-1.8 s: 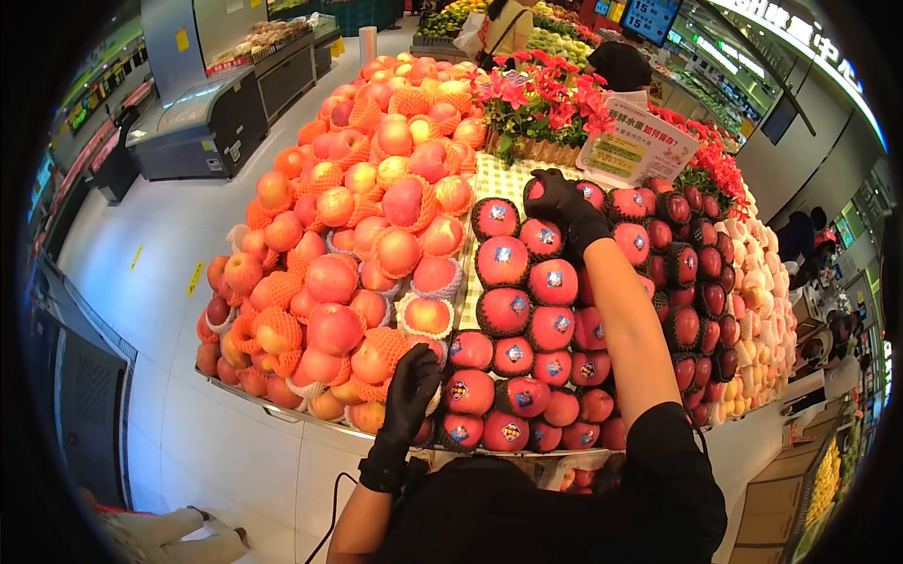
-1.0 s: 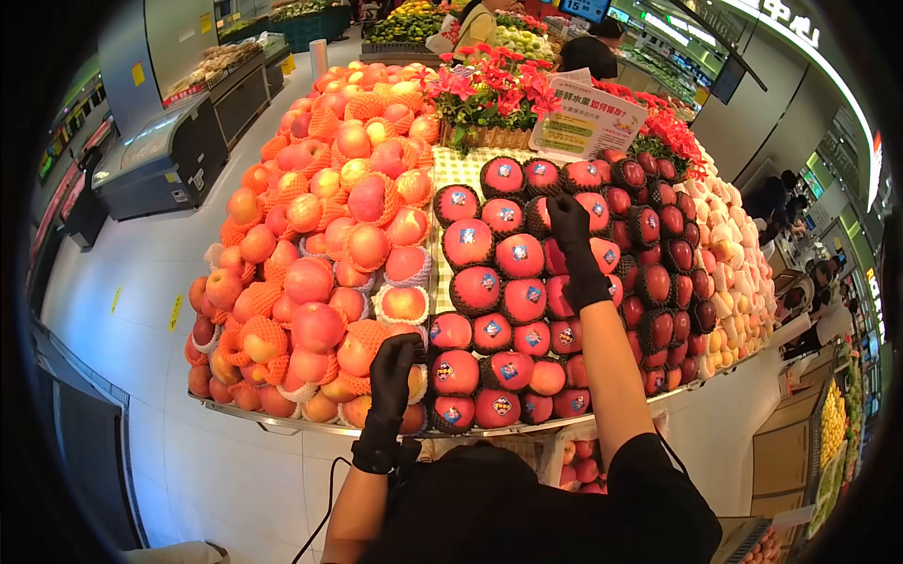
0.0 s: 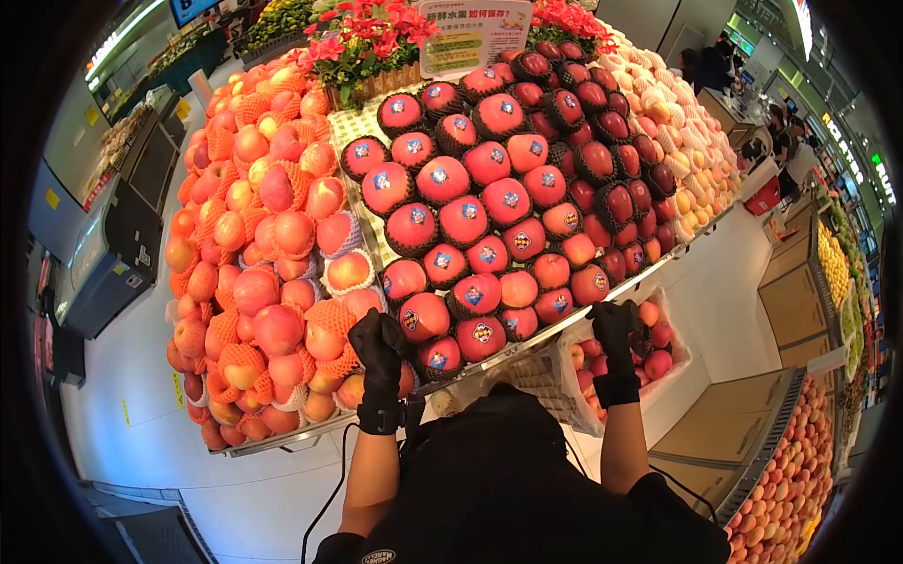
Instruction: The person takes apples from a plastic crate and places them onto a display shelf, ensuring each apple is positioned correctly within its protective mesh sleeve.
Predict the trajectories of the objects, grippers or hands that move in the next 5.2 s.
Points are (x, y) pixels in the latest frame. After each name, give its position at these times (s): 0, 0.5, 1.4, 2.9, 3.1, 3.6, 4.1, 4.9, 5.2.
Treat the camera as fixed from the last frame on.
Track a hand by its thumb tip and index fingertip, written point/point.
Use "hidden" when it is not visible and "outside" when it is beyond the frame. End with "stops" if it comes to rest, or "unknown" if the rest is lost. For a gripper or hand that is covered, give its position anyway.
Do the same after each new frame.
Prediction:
black foam mesh sleeve: hidden hidden hidden (633, 296) (619, 292) (594, 311) (553, 325) (544, 317) (546, 315)
left hand: (369, 308)/(381, 340) (415, 289)/(437, 314) (486, 313)/(486, 323) (610, 331)/(610, 303) (620, 337)/(628, 313) (577, 323)/(576, 309) (549, 346)/(543, 326) stops
right hand: (592, 311)/(590, 318) (599, 348)/(599, 344) (614, 381)/(610, 383) (657, 294)/(655, 291) (640, 294)/(639, 292) (619, 321)/(613, 307) (626, 352)/(630, 349) (664, 349)/(674, 360) (653, 353)/(670, 368)

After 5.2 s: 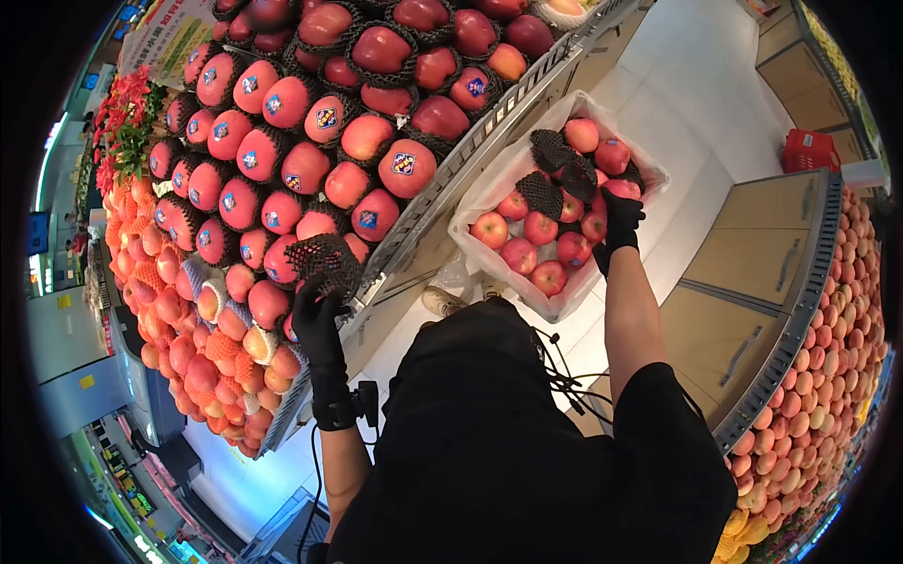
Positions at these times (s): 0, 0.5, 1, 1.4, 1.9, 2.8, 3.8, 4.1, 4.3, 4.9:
large red apple with blue sticker: (621, 196) (606, 195) (583, 160) (298, 203) (171, 316) (136, 360) (163, 287) (170, 286) (175, 279) (172, 261)
black foam mesh sleeve: (325, 265) (327, 275) (261, 289) (226, 298) (191, 338) (162, 314) (170, 275) (172, 271) (179, 261) (180, 264)
left hand: (335, 294)/(322, 276) (318, 306)/(313, 291) (270, 308)/(264, 298) (248, 326)/(244, 308) (209, 358)/(213, 349) (188, 329)/(181, 296) (193, 275)/(197, 257) (178, 290)/(197, 254) (177, 279)/(202, 245) (187, 266)/(203, 253)
right hand: (600, 192)/(638, 204) (588, 190)/(628, 201) (600, 148)/(625, 147) (453, 128)/(481, 98) (263, 241)/(276, 174) (201, 334)/(174, 273) (198, 218)/(196, 219) (204, 235)/(205, 210) (191, 214)/(197, 214) (196, 195)/(203, 212)

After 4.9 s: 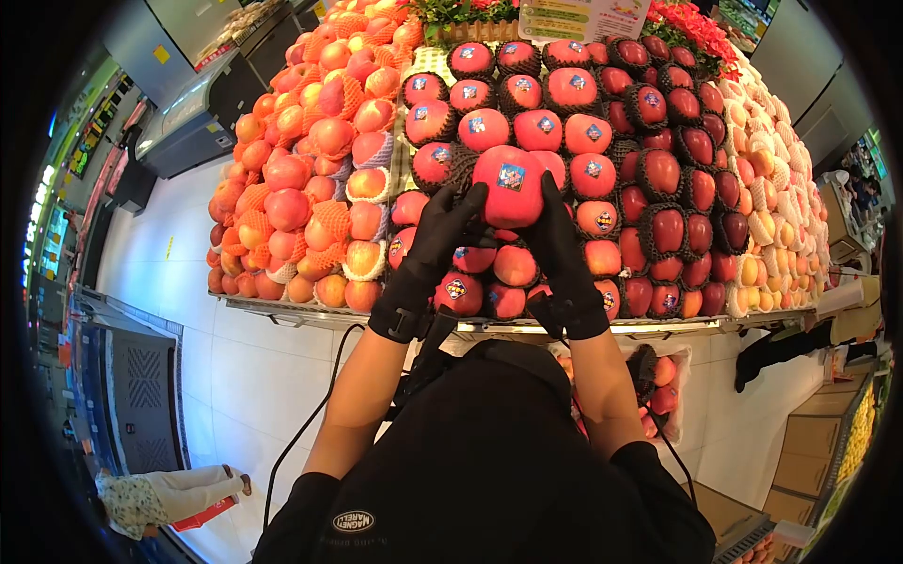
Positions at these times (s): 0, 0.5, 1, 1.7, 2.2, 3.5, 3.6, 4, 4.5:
large red apple with blue sticker: (509, 188) (500, 184) (450, 177) (481, 177) (509, 184) (528, 179) (528, 180) (530, 184) (539, 179)
black foam mesh sleeve: (463, 171) (440, 160) (501, 175) (435, 142) (442, 128) (467, 139) (467, 138) (468, 143) (466, 135)
left hand: (479, 188)/(480, 190) (491, 195)/(478, 171) (485, 214)/(463, 179) (471, 195)/(465, 158) (516, 232)/(479, 158) (495, 185)/(483, 164) (496, 185)/(483, 161) (495, 199)/(484, 164) (517, 232)/(501, 166)
right hand: (554, 174)/(514, 170) (521, 181)/(538, 165) (527, 196)/(523, 182) (496, 208)/(519, 168) (486, 217)/(533, 153) (579, 170)/(525, 169) (580, 170)/(528, 169) (579, 176)/(532, 171) (515, 208)/(568, 147)

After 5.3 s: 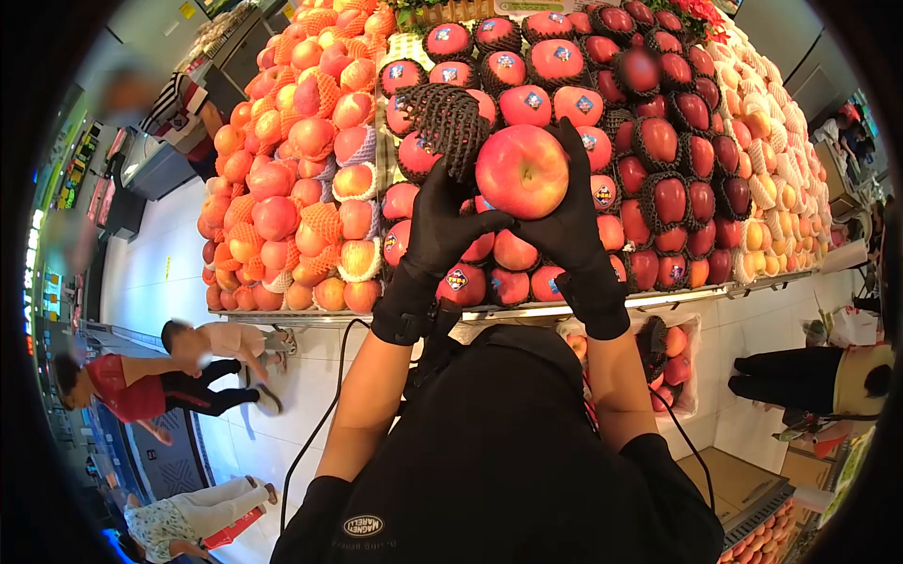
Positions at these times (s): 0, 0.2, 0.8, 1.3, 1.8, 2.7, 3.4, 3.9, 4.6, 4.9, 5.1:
large red apple with blue sticker: (522, 172) (522, 172) (512, 180) (550, 165) (507, 188) (544, 188) (493, 170) (496, 173) (507, 171) (488, 184) (467, 185)
black foam mesh sleeve: (446, 124) (444, 126) (436, 119) (419, 140) (436, 136) (431, 160) (455, 155) (458, 165) (470, 160) (479, 164) (464, 198)
left hand: (515, 221)/(480, 138) (514, 221)/(479, 138) (508, 229)/(471, 141) (455, 183)/(452, 156) (506, 228)/(476, 154) (441, 187)/(429, 184) (460, 207)/(457, 187) (453, 196)/(458, 149) (464, 191)/(450, 148) (476, 203)/(470, 164) (441, 186)/(461, 168)
right hand: (498, 209)/(551, 129) (498, 210)/(550, 131) (492, 214)/(541, 139) (571, 175)/(552, 153) (528, 196)/(522, 169) (570, 189)/(534, 180) (500, 170)/(498, 149) (481, 185)/(517, 151) (483, 204)/(531, 141) (466, 222)/(513, 140) (505, 186)/(523, 150)

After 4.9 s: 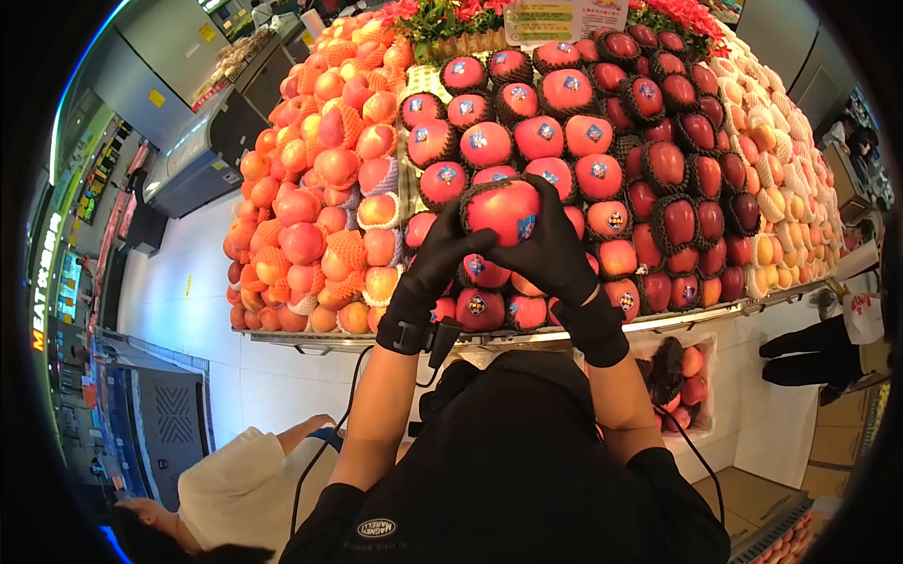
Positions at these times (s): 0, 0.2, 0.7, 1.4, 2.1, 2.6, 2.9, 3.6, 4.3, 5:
large red apple with blue sticker: (504, 214) (485, 215) (487, 223) (493, 229) (510, 219) (521, 212) (519, 208) (522, 216) (527, 221) (524, 230)
black foam mesh sleeve: (495, 196) (482, 227) (488, 228) (493, 220) (510, 213) (512, 212) (514, 213) (519, 216) (526, 219) (524, 223)
left hand: (493, 232)/(487, 195) (461, 217)/(480, 199) (474, 237)/(479, 218) (485, 257)/(478, 202) (496, 234)/(478, 197) (507, 245)/(472, 200) (503, 235)/(471, 196) (484, 221)/(478, 209) (484, 215)/(480, 203) (477, 201)/(475, 195)
right hand: (484, 250)/(526, 173) (519, 216)/(536, 182) (532, 210)/(533, 208) (529, 220)/(533, 184) (526, 227)/(529, 193) (543, 222)/(529, 213) (551, 207)/(523, 199) (531, 222)/(530, 197) (534, 236)/(542, 197) (517, 243)/(534, 194)

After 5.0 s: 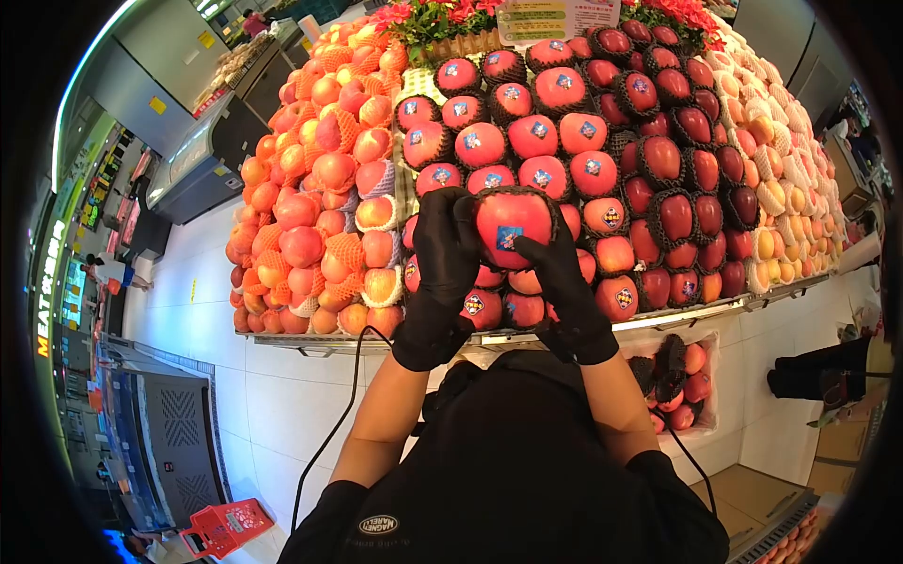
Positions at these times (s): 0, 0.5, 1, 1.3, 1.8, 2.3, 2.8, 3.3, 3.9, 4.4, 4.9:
large red apple with blue sticker: (514, 228) (507, 237) (505, 238) (508, 236) (507, 224) (483, 231) (456, 225) (431, 222) (402, 226) (387, 228) (376, 239)
black foam mesh sleeve: (514, 221) (508, 227) (509, 225) (507, 225) (506, 221) (483, 231) (456, 226) (432, 224) (402, 227) (387, 230) (373, 238)
left hand: (466, 201)/(464, 194) (490, 214)/(490, 200) (484, 224)/(483, 212) (469, 216)/(467, 191) (480, 230)/(481, 211) (453, 237)/(465, 216) (435, 225)/(451, 208) (403, 221)/(431, 208) (384, 227)/(410, 222) (370, 216)/(400, 208) (353, 215)/(391, 219)
right hand: (507, 241)/(524, 192) (498, 262)/(519, 195) (492, 270)/(520, 196) (501, 259)/(519, 194) (520, 224)/(525, 195) (515, 208)/(512, 197) (492, 198)/(492, 196) (464, 211)/(468, 174) (397, 265)/(400, 174) (373, 273)/(377, 176) (372, 273)/(356, 202)

